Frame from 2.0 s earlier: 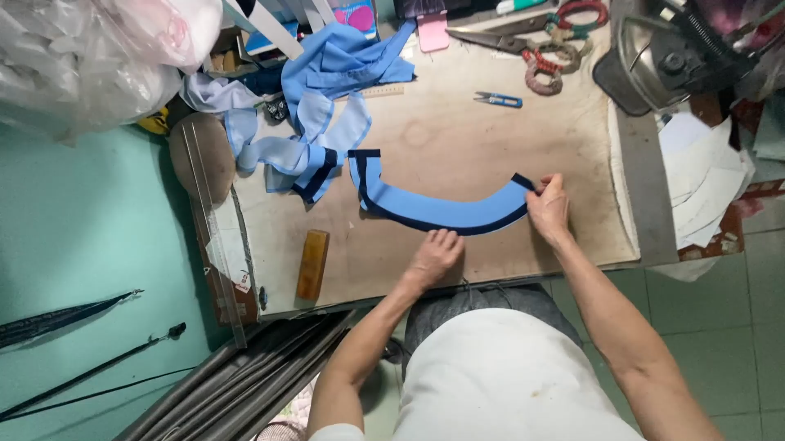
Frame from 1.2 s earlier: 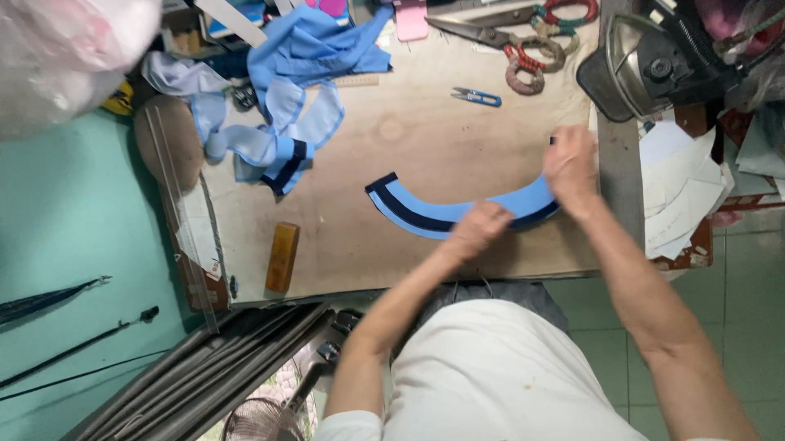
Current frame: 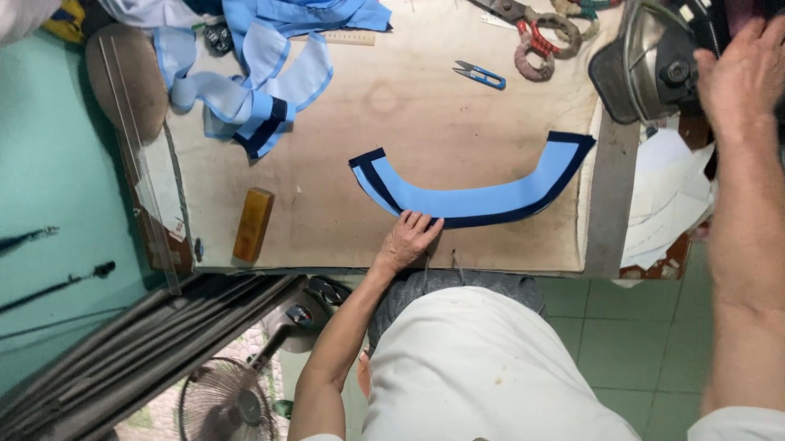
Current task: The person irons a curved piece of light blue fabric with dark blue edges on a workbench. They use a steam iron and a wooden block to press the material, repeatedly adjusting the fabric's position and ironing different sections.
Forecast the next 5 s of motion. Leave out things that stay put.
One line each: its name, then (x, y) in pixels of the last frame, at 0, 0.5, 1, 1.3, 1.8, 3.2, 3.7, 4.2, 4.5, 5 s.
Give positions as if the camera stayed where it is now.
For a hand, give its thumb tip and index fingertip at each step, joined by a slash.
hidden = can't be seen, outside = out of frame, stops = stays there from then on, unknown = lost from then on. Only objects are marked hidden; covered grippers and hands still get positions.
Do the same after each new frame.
steam iron with green hose: (675, 64) (638, 71) (461, 195) (464, 207) (452, 208) (422, 209) (432, 224) (413, 187) (407, 202) (398, 187)
left hand: (429, 223)/(441, 220) (430, 224)/(439, 220) (429, 233)/(433, 229) (414, 206)/(419, 198) (393, 213)/(392, 210) (360, 174)/(360, 168) (374, 202)/(382, 199) (365, 201)/(376, 201) (355, 191)/(366, 180) (339, 183)/(351, 175)
right hand: (696, 51)/(754, 26) (610, 68)/(630, 54) (444, 219)/(452, 199) (455, 224)/(454, 212) (437, 231)/(443, 213) (402, 227)/(417, 211) (416, 247)/(428, 230) (398, 191)/(416, 176) (392, 214)/(405, 197) (389, 187)/(403, 178)

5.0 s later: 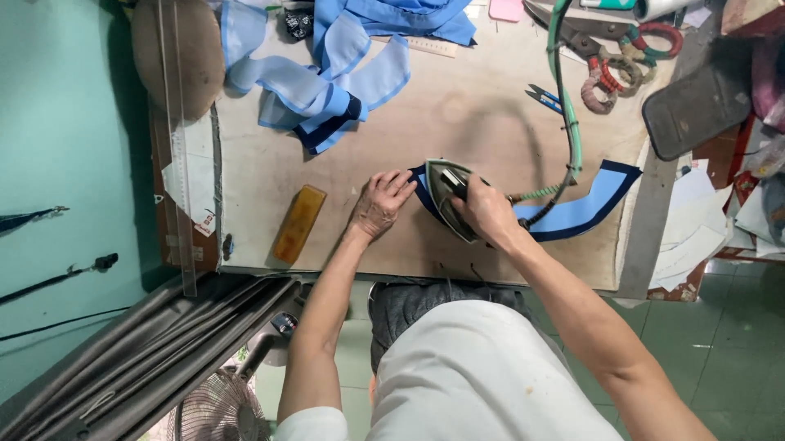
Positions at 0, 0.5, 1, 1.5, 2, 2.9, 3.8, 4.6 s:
steam iron with green hose: (462, 200) (452, 202) (445, 199) (434, 210) (442, 231) (510, 223) (480, 221) (446, 194)
left hand: (403, 191)/(416, 184) (396, 189)/(405, 179) (387, 183)/(397, 172) (409, 162)/(405, 153) (414, 166)/(408, 155) (442, 235)/(450, 209) (425, 201)/(434, 189) (358, 189)/(364, 177)
right hand: (456, 199)/(470, 192) (446, 208)/(459, 195) (437, 202)/(452, 192) (417, 220)/(432, 206) (424, 249)/(439, 236) (494, 243)/(501, 223) (467, 240)/(479, 224) (436, 203)/(450, 189)

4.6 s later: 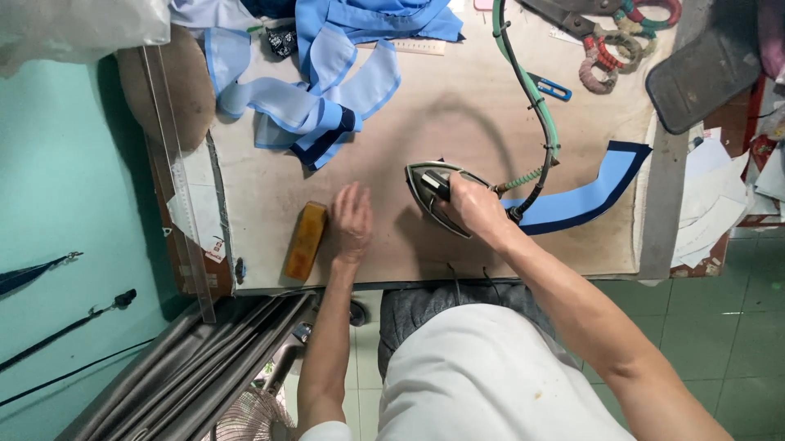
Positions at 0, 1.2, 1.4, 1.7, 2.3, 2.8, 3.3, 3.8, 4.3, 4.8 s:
steam iron with green hose: (451, 197) (441, 205) (446, 223) (451, 240) (496, 293) (500, 203) (489, 223) (474, 223) (513, 262) (588, 263)
wooden block: (305, 241) (311, 231) (311, 228) (420, 180) (430, 199) (407, 244) (363, 228) (355, 195) (494, 203) (472, 255)
left hand: (363, 202)/(367, 189) (329, 228)/(302, 206) (325, 239)/(301, 215) (422, 195)/(439, 182) (427, 205)/(445, 213) (409, 257)/(426, 256) (380, 239)/(380, 218) (373, 207)/(369, 184) (504, 221)/(522, 210) (480, 268)/(499, 262)
right hand: (442, 207)/(455, 191) (429, 219)/(440, 203) (435, 237)/(446, 223) (437, 255)/(450, 238) (491, 303)/(500, 292) (482, 220)/(500, 205) (481, 243)/(487, 224) (471, 241)/(474, 224) (513, 283)/(516, 262) (603, 281)/(604, 263)

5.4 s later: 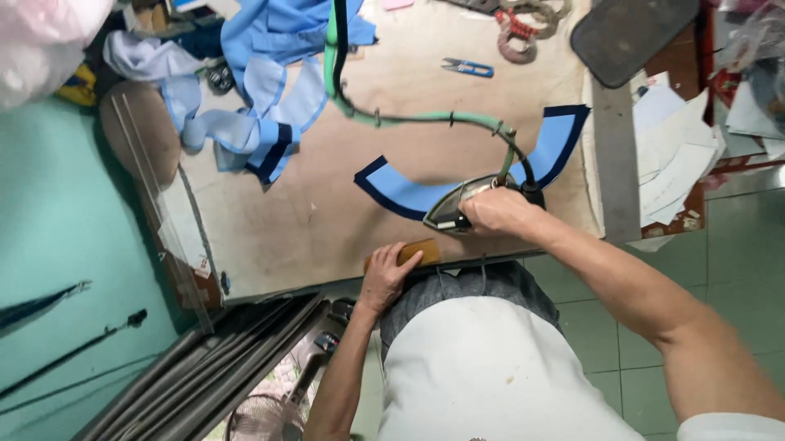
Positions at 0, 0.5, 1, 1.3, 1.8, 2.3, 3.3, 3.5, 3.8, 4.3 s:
curved light blue fabric piece with navy border: (481, 196) (481, 196) (481, 196) (481, 196) (481, 196) (472, 202) outside outside outside outside
steam iron with green hose: (478, 206) (533, 225) (657, 145) (655, 26) (684, 20) stops
wooden block: (405, 256) (434, 191) (488, 219) (397, 224) (297, 213) stops
left hand: (404, 265)/(423, 252) (444, 205)/(452, 186) (483, 221)/(516, 216) (416, 217)/(405, 207) (338, 190)/(336, 178) (373, 180)/(368, 180) outside outside outside (482, 160)/(482, 136)
right hand: (468, 230)/(475, 216) (524, 248)/(527, 233) (645, 140)/(659, 140) (640, 16)/(663, 21) (571, 98)/(578, 76) (551, 129)/(561, 123) outside outside outside (669, 185)/(675, 174)

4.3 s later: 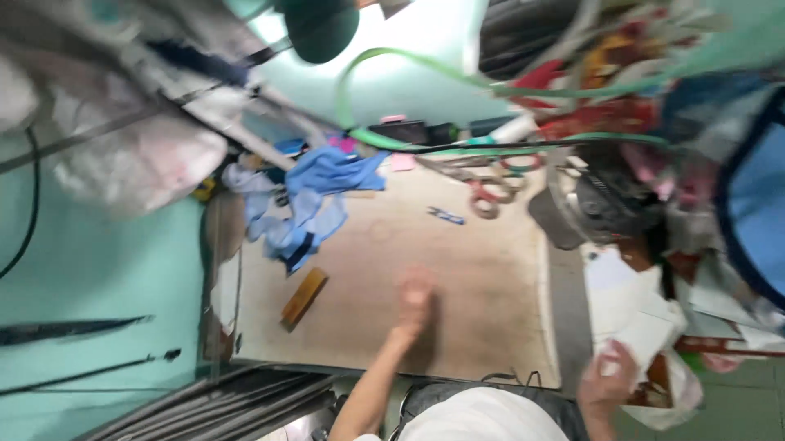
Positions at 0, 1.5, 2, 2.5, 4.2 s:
steam iron with green hose: (599, 202) (599, 202) (599, 202) (599, 202) (621, 195)
curved light blue fabric piece with navy stripe: hidden (406, 350) (408, 327) (405, 317) (443, 309)
left hand: (428, 287)/(430, 267) (389, 359)/(392, 350) (371, 308)/(371, 298) (352, 285)/(347, 274) (359, 291)/(358, 286)
right hand: (611, 352)/(616, 342) (466, 288)/(443, 281) (513, 302)/(512, 302) (502, 333)/(508, 322) (642, 171)/(669, 157)

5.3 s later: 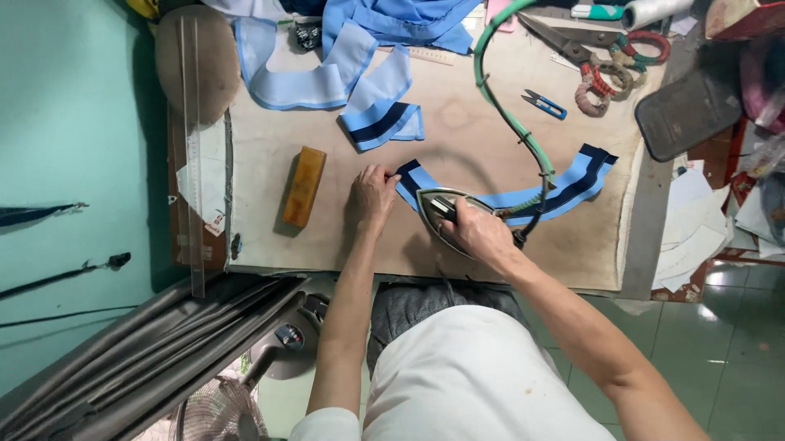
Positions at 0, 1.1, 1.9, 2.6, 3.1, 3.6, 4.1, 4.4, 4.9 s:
steam iron with green hose: (464, 223) (413, 182) (486, 238) (548, 223) (519, 221) (568, 232) (610, 250) (624, 236) (611, 210)
curved light blue fabric piece with navy stripe: (505, 208) (501, 208) (501, 208) (495, 205) (499, 205) (493, 210) (420, 181) (406, 170) (409, 173)
left hand: (401, 177)/(392, 177) (358, 183)/(359, 175) (401, 170)/(394, 161) (402, 173)/(393, 168) (418, 182)/(405, 188) (420, 200)/(410, 206) (397, 138)/(393, 114) (524, 226)/(518, 188) (526, 220)/(522, 199)
right hand: (443, 224)/(460, 215) (398, 174)/(414, 168) (475, 250)/(487, 237) (535, 242)/(547, 224) (503, 228)/(516, 213) (557, 228)/(572, 225) (601, 252)/(620, 258) (626, 242)/(639, 241) (613, 215)/(625, 203)

